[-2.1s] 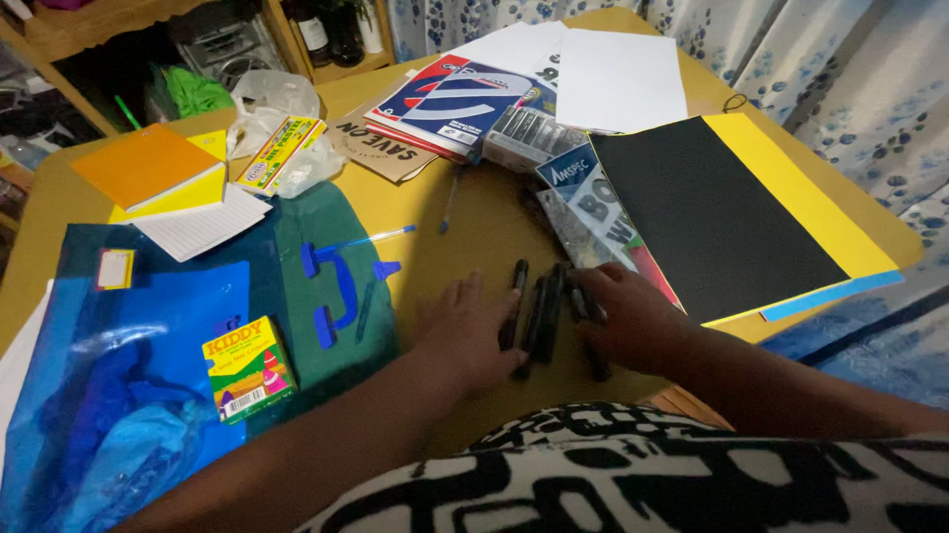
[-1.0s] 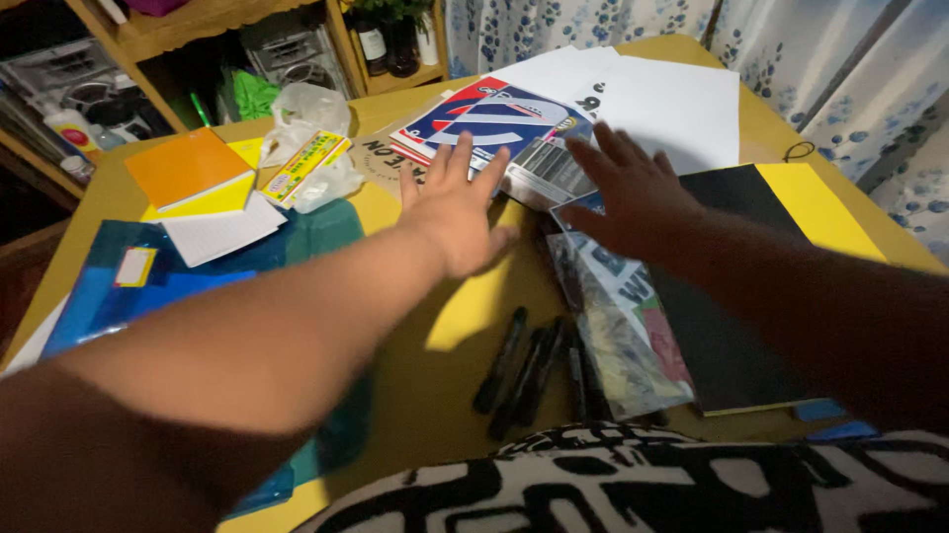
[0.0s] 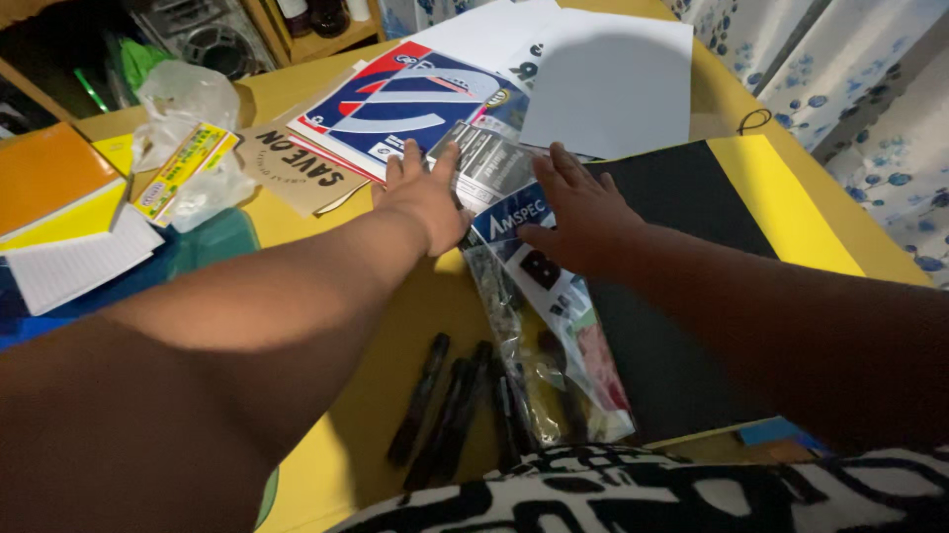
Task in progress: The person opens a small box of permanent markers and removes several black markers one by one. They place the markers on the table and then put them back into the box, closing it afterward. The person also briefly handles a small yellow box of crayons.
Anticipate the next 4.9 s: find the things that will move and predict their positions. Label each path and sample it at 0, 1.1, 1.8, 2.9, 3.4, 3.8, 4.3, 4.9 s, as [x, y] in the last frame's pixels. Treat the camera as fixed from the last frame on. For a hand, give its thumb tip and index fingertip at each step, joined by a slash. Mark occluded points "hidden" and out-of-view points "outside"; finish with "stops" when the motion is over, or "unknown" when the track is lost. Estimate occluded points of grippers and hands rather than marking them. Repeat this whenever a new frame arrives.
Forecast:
permanent marker box: [489, 167] [485, 171] [407, 190] [347, 283] [341, 310] [351, 320] [374, 329] [395, 324]
left hand: [471, 217]/[450, 142] [463, 214]/[449, 163] [360, 203]/[332, 186] [238, 288]/[276, 302] [233, 350]/[174, 248] [251, 358]/[204, 302] [261, 410]/[230, 313] [296, 395]/[295, 354]
right hand: [520, 233]/[539, 153] [525, 252]/[530, 187] [528, 262]/[528, 202] [337, 296]/[340, 245] [304, 335]/[289, 267] [333, 342]/[340, 306] [370, 330]/[375, 311] [381, 320]/[389, 312]

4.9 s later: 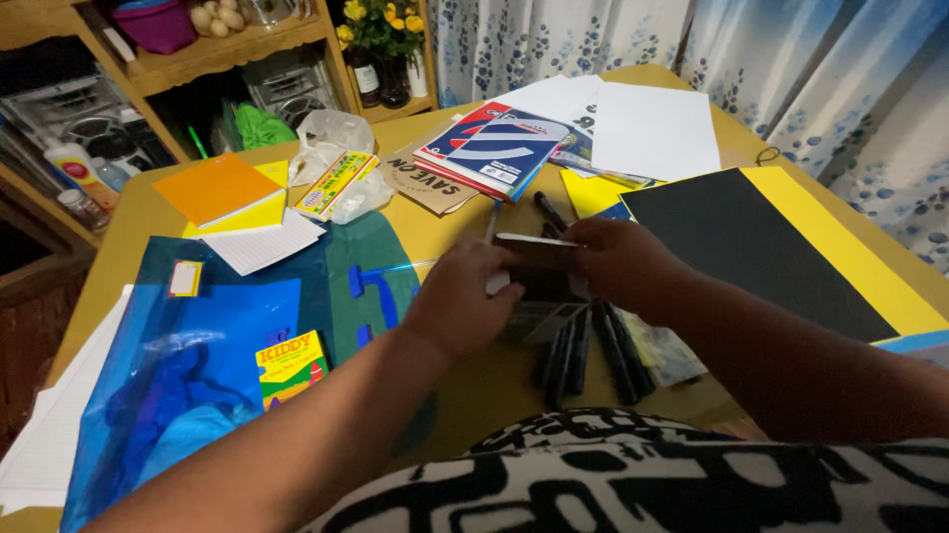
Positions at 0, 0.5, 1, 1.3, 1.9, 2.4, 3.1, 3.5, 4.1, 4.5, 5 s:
permanent marker box: [540, 284] [546, 275] [541, 269] [538, 271] [535, 278] [526, 278] [521, 275] [527, 263] [527, 268] [503, 244] [494, 253]
left hand: [518, 292]/[518, 265] [524, 294]/[521, 254] [521, 285]/[517, 249] [515, 288]/[510, 247] [509, 298]/[509, 256] [498, 298]/[503, 255] [495, 295]/[498, 253] [509, 291]/[502, 246] [506, 265]/[500, 254] [476, 259]/[471, 233] [476, 276]/[469, 243]
right hand: [565, 254]/[560, 257] [579, 250]/[572, 247] [583, 262]/[581, 242] [572, 264]/[573, 244] [570, 254]/[564, 252] [568, 258]/[562, 262] [555, 261]/[554, 247] [561, 260]/[574, 209] [566, 269]/[577, 235] [581, 248]/[586, 224] [598, 312]/[595, 311]

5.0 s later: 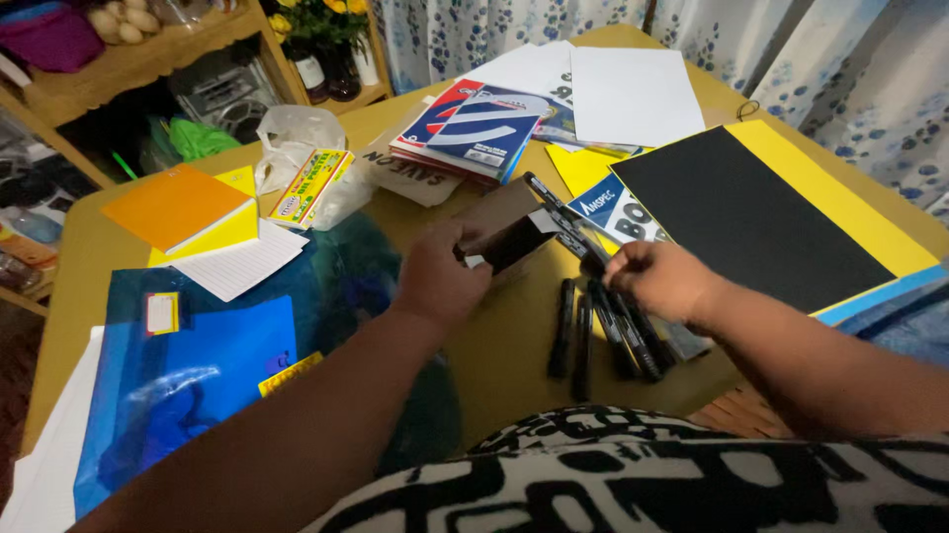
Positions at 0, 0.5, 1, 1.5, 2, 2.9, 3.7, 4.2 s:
permanent marker box: [504, 237] [517, 238] [517, 238] [499, 228] [500, 224] [531, 252] [522, 238] [513, 251]
black marker: [560, 329] [558, 321] [560, 312] [555, 311] [568, 292] [613, 208] [568, 243] [543, 247]
left hand: [489, 263]/[476, 230] [500, 276]/[490, 235] [498, 279]/[491, 234] [502, 283]/[484, 241] [496, 260]/[482, 245] [488, 261]/[493, 255] [518, 260]/[484, 251] [502, 261]/[480, 254]
right hand: [613, 282]/[609, 281] [555, 328]/[547, 318] [549, 341]/[557, 327] [554, 332]/[567, 306] [569, 301]/[581, 274] [639, 212]/[633, 209] [581, 250]/[586, 227] [550, 257]/[542, 238]

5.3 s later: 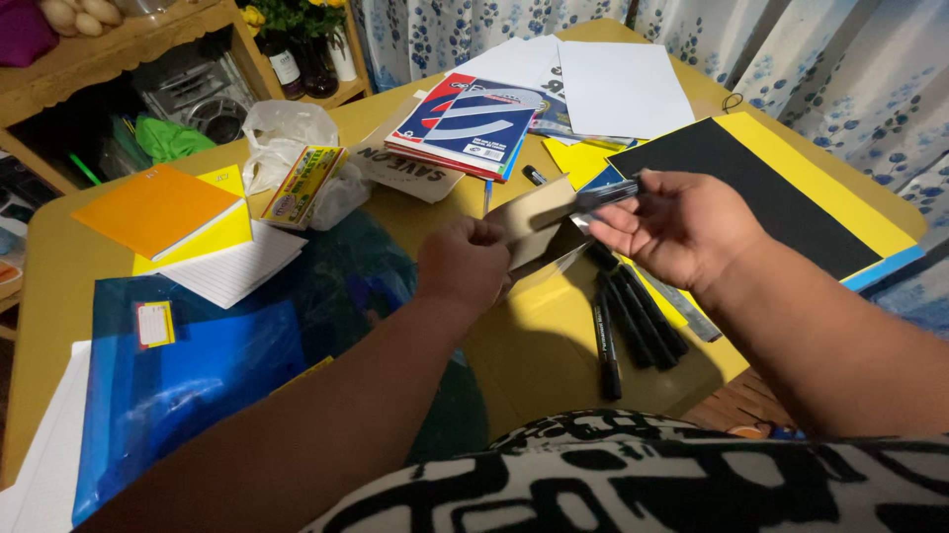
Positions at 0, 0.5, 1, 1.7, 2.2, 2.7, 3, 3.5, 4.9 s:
permanent marker box: [540, 234] [530, 231] [518, 241] [530, 198] [513, 189] [563, 156] [567, 186] [556, 179] [562, 199]
black marker: [601, 197] [566, 252] [532, 251] hidden hidden hidden hidden hidden hidden
left hand: [504, 247]/[504, 240] [505, 247]/[499, 239] [506, 249]/[498, 237] [520, 258]/[514, 207] [469, 195]/[463, 194] [496, 184]/[496, 166] [494, 200]/[491, 170] [468, 165]/[481, 178] [493, 160]/[506, 178]
right hand: [649, 175]/[637, 185] [567, 265]/[538, 240] [563, 258]/[547, 250] [508, 253]/[495, 241] [611, 178]/[614, 174] [662, 140]/[599, 179] [632, 156]/[619, 152] [635, 172]/[621, 131] [618, 217]/[588, 236]

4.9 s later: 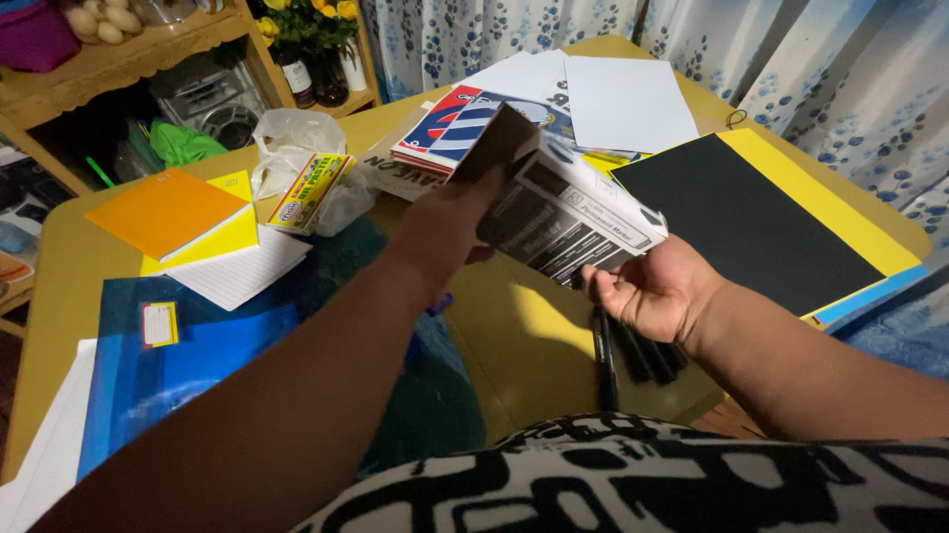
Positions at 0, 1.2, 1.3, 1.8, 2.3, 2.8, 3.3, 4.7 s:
permanent marker box: [560, 212] [525, 277] [526, 276] [513, 276] [520, 278] [522, 289] [520, 284] [516, 291]
black marker: [605, 358] [599, 361] [599, 359] [597, 278] [593, 231] [566, 222] [542, 258] [502, 284]
left hand: [492, 172]/[505, 190] [497, 283]/[479, 270] [498, 282]/[476, 275] [487, 286]/[467, 274] [494, 289]/[477, 272] [492, 296]/[482, 270] [484, 297]/[487, 282] [498, 305]/[481, 296]
right hand: [617, 230]/[587, 248] [595, 356]/[591, 347] [588, 357]/[584, 348] [596, 260]/[610, 251] [604, 220]/[627, 162] [580, 220]/[619, 172] [563, 265]/[583, 235] [536, 283]/[537, 258]

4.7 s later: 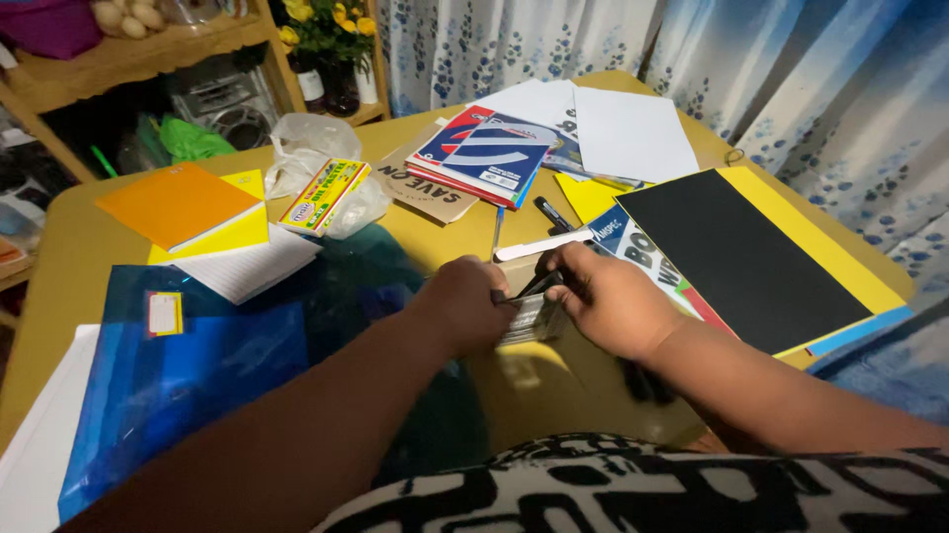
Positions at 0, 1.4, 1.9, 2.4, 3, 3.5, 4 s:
left hand: [511, 313]/[493, 303] [529, 301]/[504, 290] [520, 313]/[490, 290] [494, 324]/[494, 280] [512, 310]/[494, 293] [513, 294]/[483, 286] [519, 298]/[484, 277]
right hand: [552, 293]/[553, 269] [571, 287]/[558, 270] [569, 295]/[559, 282] stops

